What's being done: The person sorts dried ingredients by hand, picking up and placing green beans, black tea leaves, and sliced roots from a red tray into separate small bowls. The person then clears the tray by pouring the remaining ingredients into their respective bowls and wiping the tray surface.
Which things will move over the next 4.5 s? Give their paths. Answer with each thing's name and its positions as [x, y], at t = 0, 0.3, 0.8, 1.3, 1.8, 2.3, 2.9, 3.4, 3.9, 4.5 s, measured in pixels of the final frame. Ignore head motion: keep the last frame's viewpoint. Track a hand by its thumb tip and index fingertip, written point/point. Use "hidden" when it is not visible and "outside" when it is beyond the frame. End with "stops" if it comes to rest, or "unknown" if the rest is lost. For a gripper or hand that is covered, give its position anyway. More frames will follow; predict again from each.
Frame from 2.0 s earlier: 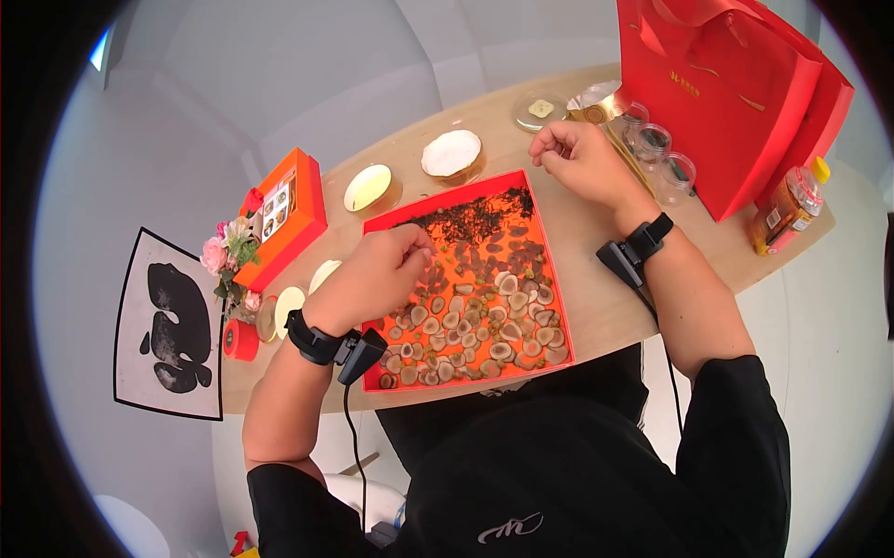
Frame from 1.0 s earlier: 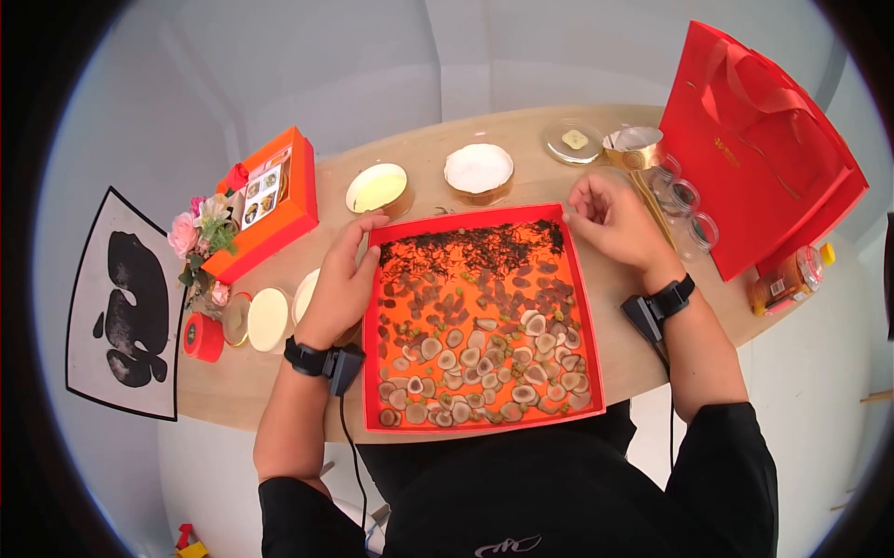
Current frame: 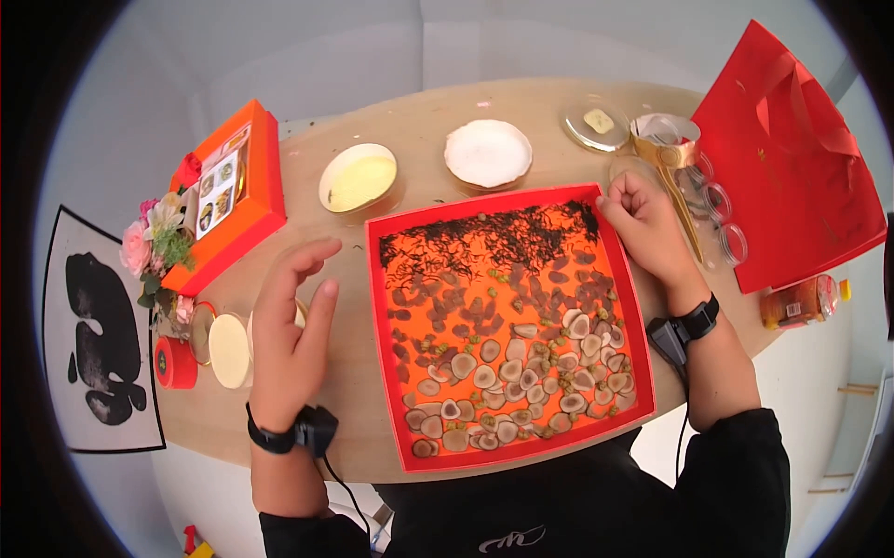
left hand: [336, 294]/[340, 254] [392, 307]/[363, 241] [382, 279]/[363, 229] [367, 278]/[363, 230] [375, 296]/[365, 229] [373, 296]/[364, 234] [377, 301]/[368, 235] [381, 304]/[367, 235] stops
right hand: [598, 199]/[614, 211] [597, 198]/[611, 209] [597, 195]/[608, 208] [609, 185]/[607, 208] [599, 188]/[601, 220] [601, 189]/[598, 234] [600, 195]/[603, 228] stops

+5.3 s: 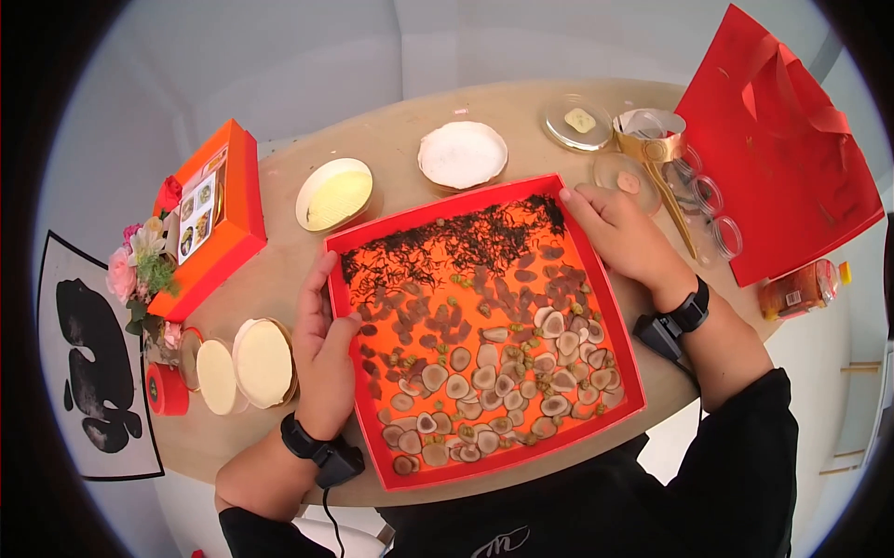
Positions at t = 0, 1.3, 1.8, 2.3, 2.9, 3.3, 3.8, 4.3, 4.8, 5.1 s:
left hand: [352, 321]/[333, 252] [352, 321]/[339, 253] [352, 320]/[341, 253] [354, 321]/[345, 256] [353, 321]/[343, 254] [353, 320]/[344, 255] [353, 320]/[348, 263] [354, 320]/[357, 280] [354, 320]/[358, 286] [353, 320]/[359, 288]

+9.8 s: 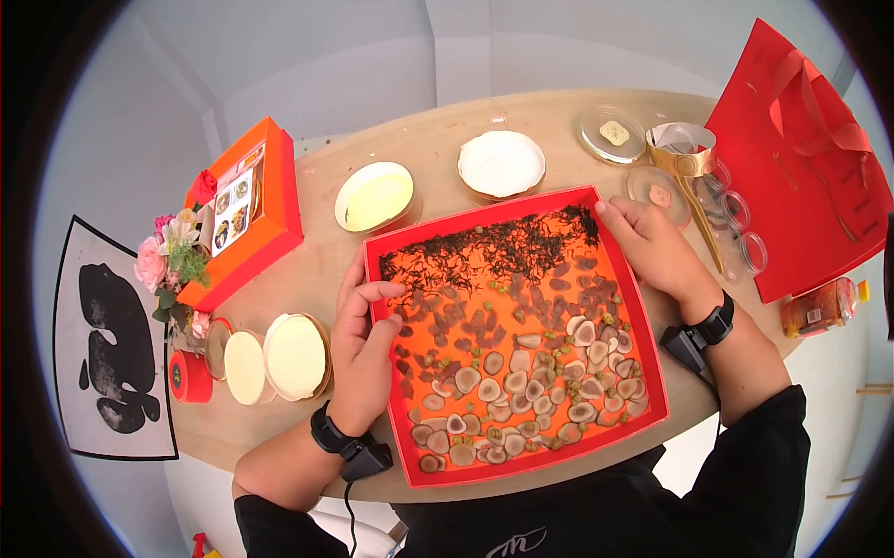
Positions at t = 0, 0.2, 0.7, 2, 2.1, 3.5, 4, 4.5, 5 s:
red square tray: [511, 336] [511, 337] [512, 336] [510, 346] [505, 349] [491, 355] [482, 353] [467, 350] [484, 354]
first pinch of green beans: hidden hidden hidden hidden hidden [476, 287] [463, 301] [348, 202] [343, 200]
left hand: [391, 319]/[401, 293] [391, 320]/[401, 294] [390, 319]/[402, 295] [385, 311]/[392, 286] [383, 308]/[389, 285] [377, 299]/[391, 287] stops
right hand: [598, 205]/[608, 238] [598, 206]/[607, 238] [598, 205]/[605, 237] [596, 215]/[622, 236] [596, 203]/[623, 219] [498, 303]/[480, 291] [477, 305]/[467, 295] [354, 204]/[345, 190] [438, 253]/[413, 241]

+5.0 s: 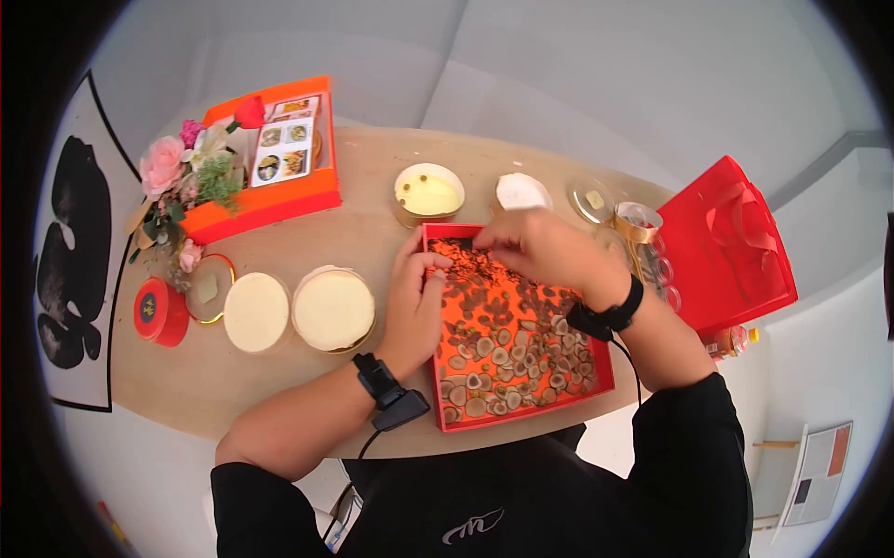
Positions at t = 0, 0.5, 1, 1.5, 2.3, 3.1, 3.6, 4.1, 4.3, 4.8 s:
right hand: [499, 251]/[482, 237] [506, 312]/[501, 301] [502, 342]/[497, 327] [500, 312]/[487, 301] [481, 330]/[469, 317] [483, 209]/[478, 190] [541, 312]/[534, 297] [518, 282]/[513, 272] [478, 205]/[471, 191] [414, 147]/[405, 139]

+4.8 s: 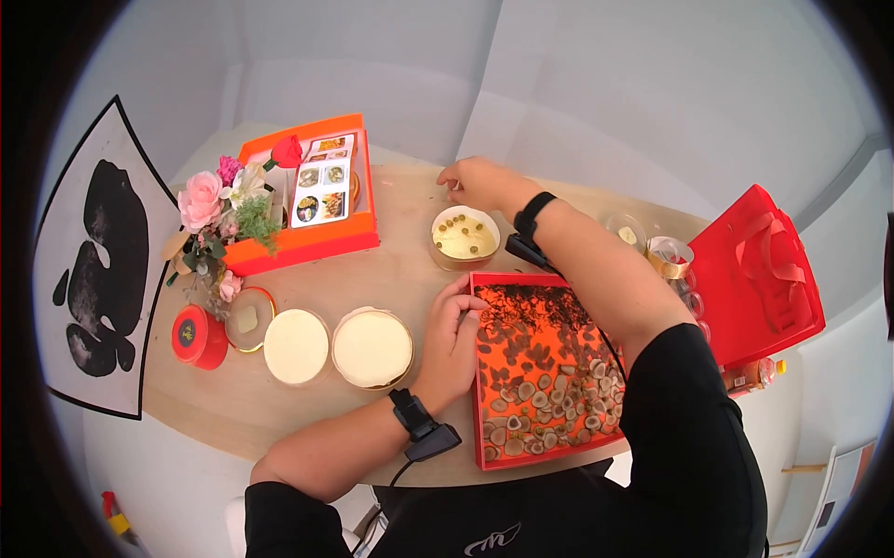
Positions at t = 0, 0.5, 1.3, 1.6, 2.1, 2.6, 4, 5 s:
small pinch of green beans: hidden hidden hidden [597, 364] [581, 374] [578, 377] [566, 319] [481, 253]
right hand: [454, 190]/[444, 181] [468, 192]/[460, 188] [620, 369]/[612, 356] [604, 374]/[603, 360] [588, 385]/[584, 372] [588, 387]/[582, 378] [578, 324]/[568, 314] [571, 333]/[548, 311]

